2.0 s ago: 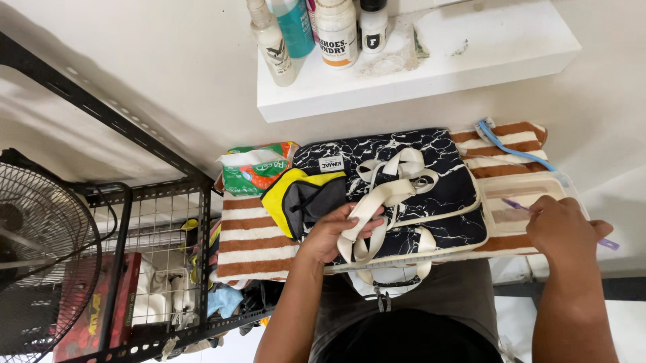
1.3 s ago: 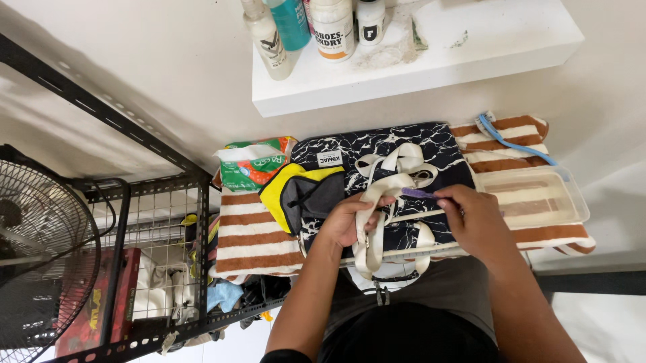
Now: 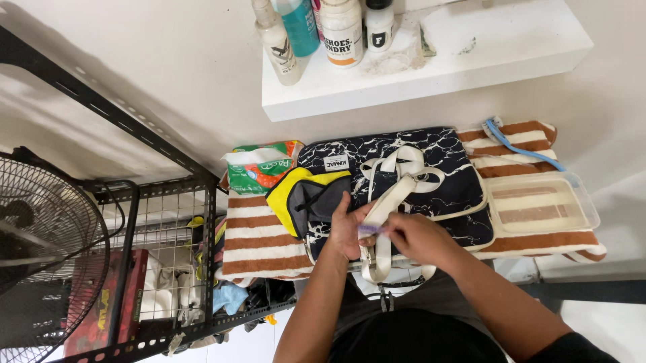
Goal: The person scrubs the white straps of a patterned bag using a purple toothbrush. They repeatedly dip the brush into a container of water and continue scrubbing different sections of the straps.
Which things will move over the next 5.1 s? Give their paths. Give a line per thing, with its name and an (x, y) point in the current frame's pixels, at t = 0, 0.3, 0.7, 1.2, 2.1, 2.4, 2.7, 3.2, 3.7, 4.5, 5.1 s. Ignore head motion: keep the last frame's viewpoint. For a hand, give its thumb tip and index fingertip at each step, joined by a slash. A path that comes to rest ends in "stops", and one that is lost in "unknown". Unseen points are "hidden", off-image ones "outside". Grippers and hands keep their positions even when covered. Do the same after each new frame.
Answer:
purple toothbrush: (385, 231) (404, 205) (382, 236) (392, 222) (417, 199) (406, 199) (400, 207) (407, 199) (421, 188) (405, 178) (398, 176)
white bag strap: (384, 209) (384, 209) (384, 211) (383, 210) (382, 205) (383, 205) (383, 204) (383, 206) (384, 206) (374, 200) (371, 198)
left hand: (344, 199)/(384, 209) (345, 198)/(385, 207) (344, 196)/(390, 204) (344, 198)/(386, 205) (344, 194)/(388, 202) (344, 195)/(386, 205) (344, 197)/(386, 206) (346, 198)/(386, 204) (350, 196)/(388, 202) (375, 201)/(385, 183) (342, 167)/(383, 177)
right hand: (392, 244)/(395, 251) (401, 227)/(405, 231) (388, 242)/(389, 249) (398, 235)/(401, 239) (418, 209)/(424, 212) (409, 218)/(412, 220) (404, 219)/(410, 217) (409, 208)/(414, 211) (422, 201)/(427, 199) (406, 191)/(412, 187) (397, 181)/(401, 178)

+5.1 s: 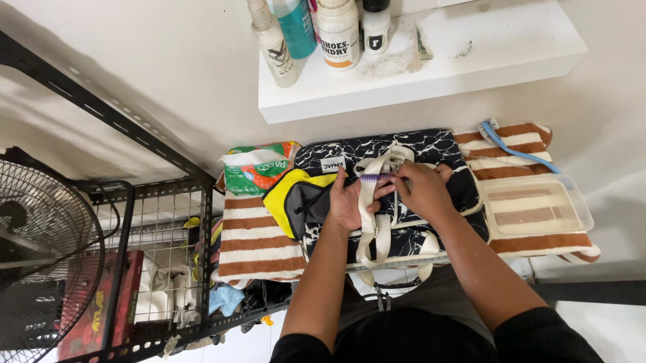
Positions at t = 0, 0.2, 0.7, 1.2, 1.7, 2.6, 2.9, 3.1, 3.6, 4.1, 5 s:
purple toothbrush: (396, 177) (397, 179) (389, 190) (393, 187) (393, 188) (392, 197) (392, 198) (395, 185) (394, 189) (394, 185) (393, 196)
right hand: (394, 183)/(398, 179) (392, 184)/(400, 180) (386, 191)/(388, 194) (389, 193)/(393, 196) (392, 194)/(398, 197) (390, 203)/(395, 204) (389, 205)/(395, 205) (395, 193)/(400, 196) (393, 198)/(397, 198) (394, 193)/(399, 193) (393, 205)/(395, 206)

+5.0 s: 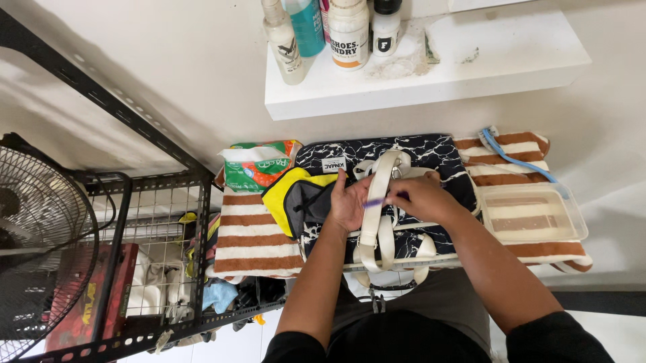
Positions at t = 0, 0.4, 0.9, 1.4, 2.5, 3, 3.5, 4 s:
purple toothbrush: (393, 198) (395, 189) (401, 182) (520, 195) (457, 178) (426, 179) (415, 180) (404, 185)
left hand: (339, 175)/(385, 180) (338, 174)/(384, 178) (339, 175)/(383, 179) (382, 197)/(387, 182) (375, 179)/(377, 184) (359, 165)/(379, 185) (378, 171)/(377, 181) (369, 177)/(374, 191)
right hand: (392, 207)/(395, 208) (394, 196)/(398, 199) (403, 190)/(404, 195) (524, 205)/(516, 207) (462, 197)/(454, 182) (426, 189)/(419, 180) (414, 189)/(413, 183) (397, 193)/(400, 193)

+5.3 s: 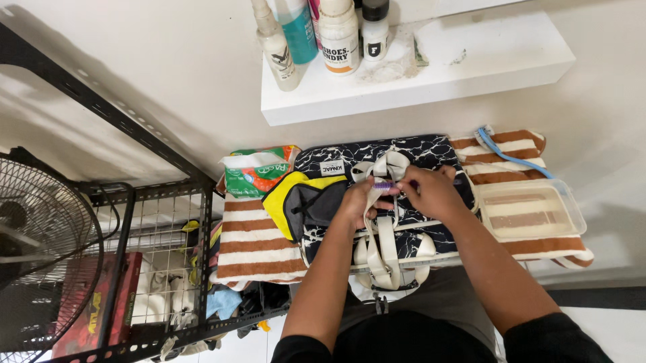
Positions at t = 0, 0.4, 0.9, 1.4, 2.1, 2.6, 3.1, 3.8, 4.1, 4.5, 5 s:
purple toothbrush: (404, 186) (396, 200) (403, 192) (408, 182) (400, 186) (400, 202) (388, 187) (416, 173) (431, 184) (423, 183) (435, 175)
white bag strap: (372, 212) (376, 207) (375, 208) (373, 209) (375, 209) (379, 209) (377, 203) (380, 198) (376, 191) (377, 197) (381, 207)
left hand: (372, 183)/(387, 189) (374, 182)/(377, 189) (371, 183)/(376, 192) (371, 182)/(385, 185) (365, 185)/(380, 186) (363, 175)/(378, 172) (359, 149)/(358, 150) (365, 192)/(366, 193) (342, 182)/(344, 177) (365, 184)/(344, 158) (349, 181)/(368, 184)
right hand: (402, 193)/(406, 190) (394, 208)/(397, 207) (397, 201)/(402, 204) (403, 186)/(412, 190) (396, 195)/(402, 198) (387, 204)/(395, 196) (384, 197)/(383, 205) (409, 182)/(408, 184) (420, 182)/(422, 185) (412, 179)/(410, 184) (425, 169)/(423, 179)

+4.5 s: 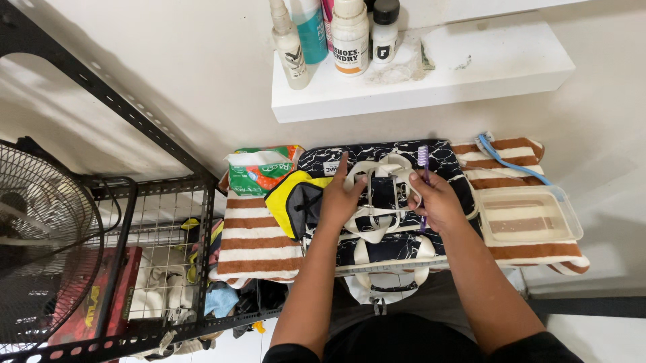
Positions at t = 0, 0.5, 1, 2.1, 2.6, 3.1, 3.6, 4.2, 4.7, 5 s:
purple toothbrush: (424, 184) (436, 176) (499, 190) (409, 191) (397, 202) (390, 214) (396, 207) (406, 192) (399, 195) (394, 210)
left hand: (368, 183)/(347, 158) (352, 180)/(371, 183) (364, 179)/(371, 180) (379, 175)/(411, 186) (369, 170)/(399, 191) (376, 178)/(403, 206) (379, 174)/(401, 201) (375, 176)/(405, 180) (371, 179)/(398, 187) (353, 174)/(396, 176)
right hand: (413, 180)/(410, 185) (426, 170)/(424, 180) (498, 195)/(490, 191) (407, 200)/(414, 195) (392, 208)/(397, 211) (389, 222)/(398, 225) (394, 214)/(400, 216) (405, 199)/(408, 202) (395, 201)/(407, 206) (390, 220)/(394, 221)

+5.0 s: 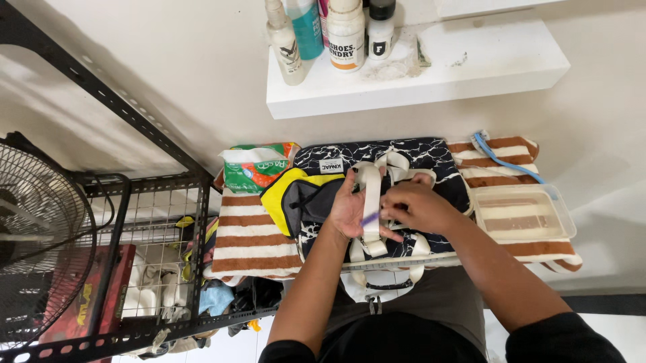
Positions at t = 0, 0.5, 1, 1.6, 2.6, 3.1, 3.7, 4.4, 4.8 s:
purple toothbrush: (390, 209) (390, 211) (388, 211) (525, 195) (400, 194) (400, 190) (393, 203) (391, 202) (410, 184)
white bag strap: (371, 206) (374, 205) (372, 204) (365, 203) (374, 196) (375, 190) (375, 196) stops
left hand: (349, 172)/(391, 174) (343, 172)/(392, 173) (337, 175)/(389, 175) (357, 176)/(374, 174) (353, 165)/(397, 182) (361, 173)/(394, 189) (354, 178)/(389, 185) (350, 175)/(386, 181) (353, 173)/(396, 181)
right hand: (385, 218)/(390, 219) (385, 220)/(392, 222) (384, 219)/(392, 220) (515, 190)/(517, 197) (394, 200)/(398, 201) (398, 198)/(405, 197) (393, 205)/(398, 204) (388, 209)/(396, 209) (406, 193)/(411, 194)

